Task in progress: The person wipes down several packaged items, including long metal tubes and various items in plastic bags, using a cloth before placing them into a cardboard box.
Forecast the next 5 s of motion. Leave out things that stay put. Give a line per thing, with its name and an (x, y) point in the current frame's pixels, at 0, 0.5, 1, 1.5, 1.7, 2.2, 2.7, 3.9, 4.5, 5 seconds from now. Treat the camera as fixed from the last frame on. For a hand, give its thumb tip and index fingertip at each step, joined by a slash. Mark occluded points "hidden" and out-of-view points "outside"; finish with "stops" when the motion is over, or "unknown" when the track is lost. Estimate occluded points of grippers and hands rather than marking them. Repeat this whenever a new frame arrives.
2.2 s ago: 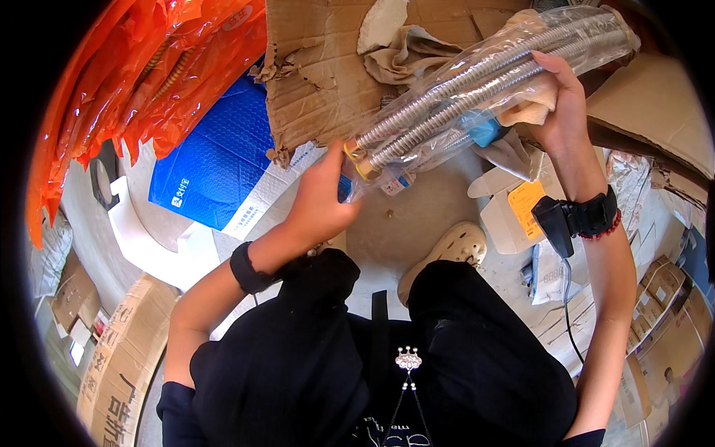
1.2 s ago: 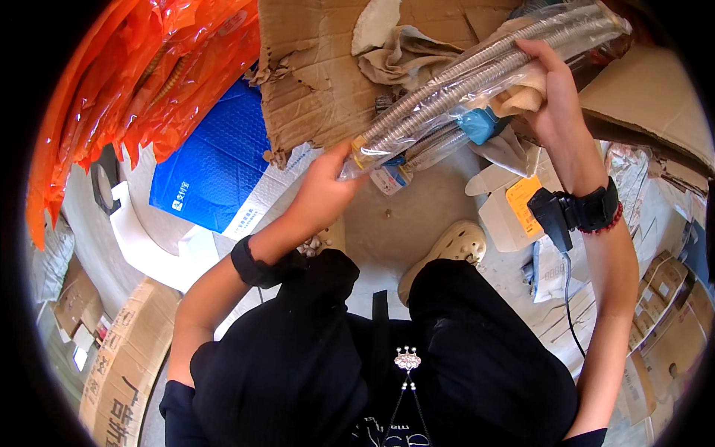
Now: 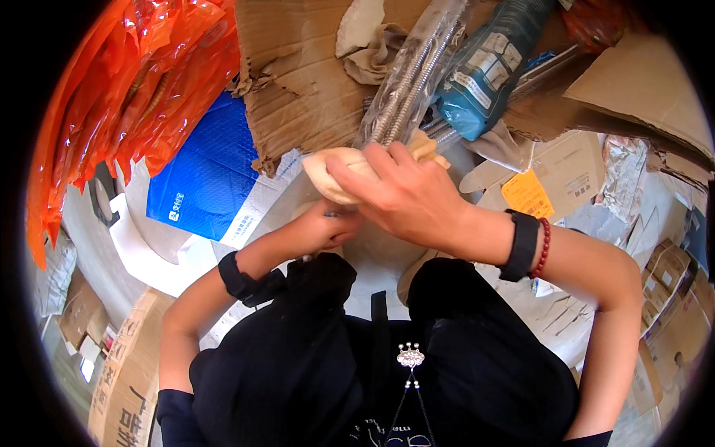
clear pack of metal hoses with blue label: (408, 87) (380, 100) (332, 143) (317, 157) (309, 156) (321, 159) (325, 156) (326, 147) (364, 91) (434, 59)
pale yellow cloth: (352, 170) (335, 147) (345, 98) (412, 60) (434, 77) (339, 116) (431, 68) (446, 96) (448, 88) (449, 109)
left hand: (360, 219)/(350, 229) (317, 246)/(317, 195) (256, 295)/(263, 254) (233, 311)/(240, 278) (233, 309)/(242, 277) (232, 304)/(239, 272) (230, 300)/(240, 263) (226, 280)/(247, 240) (244, 200)/(302, 136) (392, 53)/(517, 2)
right hand: (366, 196)/(342, 162) (352, 165)/(334, 141) (361, 118)/(348, 99) (408, 62)/(403, 52) (421, 55)/(418, 47) (347, 127)/(340, 119) (392, 62)/(391, 60) (419, 60)/(425, 59) (454, 46)/(441, 56) outside

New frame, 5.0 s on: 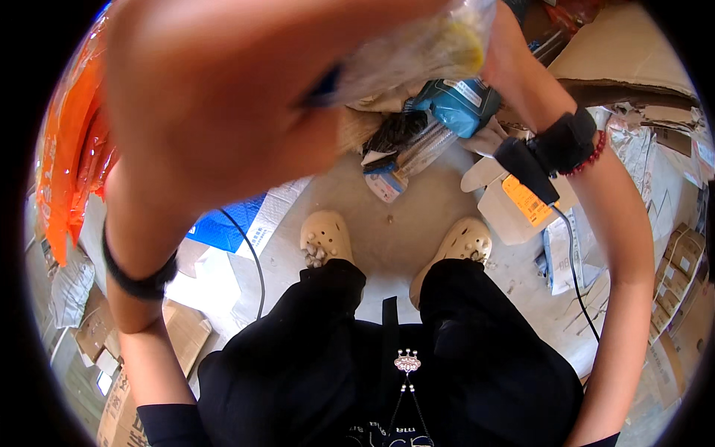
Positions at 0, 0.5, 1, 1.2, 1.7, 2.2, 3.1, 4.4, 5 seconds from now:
clear pack of metal hoses with blue label: (408, 61) (425, 27) (416, 34) stops
pale yellow cloth: (438, 110) (441, 130) (446, 189) (446, 189) (449, 206) (451, 226) (411, 211) (428, 181) (423, 177)
left hand: (346, 59)/outside (359, 112)/(386, 81) (361, 165)/(374, 139) (355, 164)/(369, 134) (361, 165)/(374, 142) (363, 207)/(365, 191) (366, 189)/(364, 170) (372, 164)/(393, 180) (378, 175)/(395, 179)
right hand: outside (431, 86)/(423, 99) (416, 168)/(422, 170) (417, 165)/(426, 171) (420, 196)/(424, 194) (420, 224)/(426, 220) (397, 200)/(394, 200) (393, 208)/(388, 180) (386, 211)/(379, 190)

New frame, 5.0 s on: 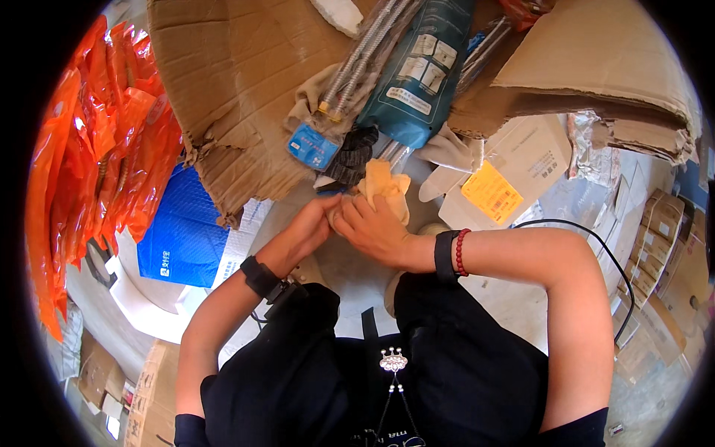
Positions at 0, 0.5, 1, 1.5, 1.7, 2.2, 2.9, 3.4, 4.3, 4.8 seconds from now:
clear pack of metal hoses with white and blue label: (400, 152) (400, 153) (398, 154) (397, 154) (396, 153) (398, 148) (431, 126) (432, 129) (416, 136) (418, 125)
pale yellow cloth: (382, 192) (365, 201) (367, 203) (373, 201) (400, 211) (425, 203) (348, 186) (356, 198) (404, 233) (378, 175)
left hand: (338, 194)/(355, 196) (343, 207)/(356, 202) (348, 218)/(360, 196) (348, 213)/(352, 196) (344, 213)/(348, 197) (339, 217)/(344, 196) (353, 218)/(335, 168) (373, 231)/(342, 181) (352, 227)/(330, 218) (334, 241)/(328, 224)
right hand: (350, 230)/(340, 211) (348, 244)/(341, 238) (366, 253)/(361, 249) (369, 254)/(367, 251) (398, 257)/(384, 255) (402, 195)/(401, 187) (378, 165)/(350, 172) (380, 180)/(358, 185) (369, 192)/(360, 200) (355, 199)/(368, 188)

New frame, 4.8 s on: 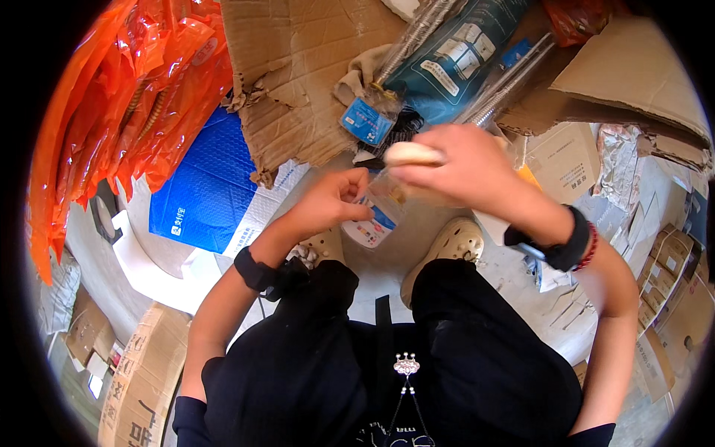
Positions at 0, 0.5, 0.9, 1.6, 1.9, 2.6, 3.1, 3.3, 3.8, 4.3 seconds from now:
clear pack of metal hoses with white and blue label: (480, 112) (475, 125) (475, 126) (458, 121) (463, 114) (461, 122) (421, 135) (391, 147) (375, 152) (385, 160)
pale yellow cloth: (430, 154) (417, 180) (420, 191) (453, 182) (440, 158) (373, 181) (389, 140) (398, 116) (443, 104) (437, 148)
left hand: (371, 217)/(366, 199) (371, 224)/(357, 211) (362, 225)/(353, 207) (347, 215)/(370, 173) (352, 224)/(379, 184) (346, 225)/(357, 204) (282, 237)/(302, 196) (252, 243)/(275, 199) (230, 258)/(245, 229) (254, 251)/(266, 237)
right hand: (405, 174)/(417, 167) (389, 231)/(384, 219) (397, 242)/(399, 234) (429, 220)/(418, 204) (426, 176)/(427, 156) (391, 203)/(361, 204) (409, 145)/(377, 141) (432, 129)/(399, 115) (464, 115)/(439, 96) (444, 172)/(440, 139)

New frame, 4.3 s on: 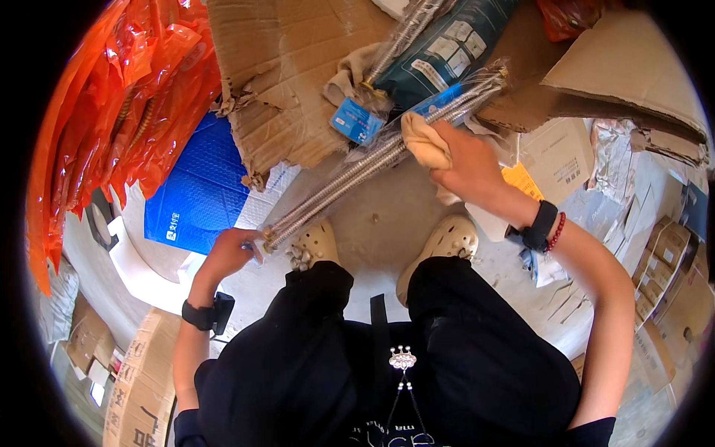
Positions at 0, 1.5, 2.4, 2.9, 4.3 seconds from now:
clear pack of metal hoses with white and blue label: (378, 159) (392, 54) (380, 55) stops
pale yellow cloth: (429, 145) (420, 90) (440, 132) (447, 127) (454, 156)
long dark teal package: (454, 49) (454, 49) (454, 49) (454, 49) (466, 58)
left hand: (250, 253)/(262, 239) (330, 175)/(344, 158) (340, 182)/(322, 135) (360, 186)/(372, 150) (389, 125)/(379, 110)
right hand: (437, 170)/(432, 137) (420, 97)/(408, 67) (433, 136)/(434, 116) (448, 126)/(443, 105) (458, 160)/(445, 144)

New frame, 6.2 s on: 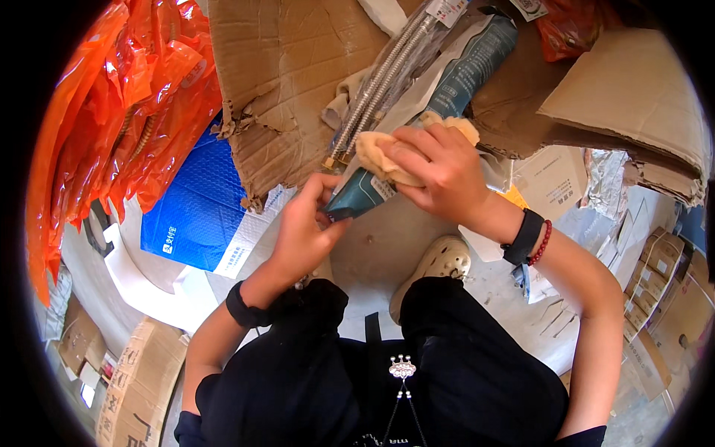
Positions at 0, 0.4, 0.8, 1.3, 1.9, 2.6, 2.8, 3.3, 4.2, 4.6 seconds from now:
pale yellow cloth: (397, 154) (434, 109) (449, 119) (432, 147) (448, 133) (395, 258) (397, 208) (395, 214) (407, 199) (401, 234)
long dark teal package: (436, 112) (417, 132) (426, 134) (437, 139) (431, 147) (425, 144) stops
left hand: (345, 222)/(344, 187) (335, 232)/(327, 189) (353, 220)/(336, 215) (389, 231)/(380, 231) (377, 234)/(363, 241) (365, 238)/(353, 242) (359, 235)/(350, 239) (355, 232)/(347, 236) (356, 234)/(355, 240) (348, 255)/(360, 247)
right hand: (405, 174)/(392, 147) (441, 114)/(440, 92) (451, 110)/(453, 95) (439, 147)/(439, 121) (448, 115)/(454, 89) (399, 272)/(385, 257) (404, 220)/(395, 193) (400, 240)/(386, 214) (381, 231)/(373, 211) (378, 274)/(366, 259)

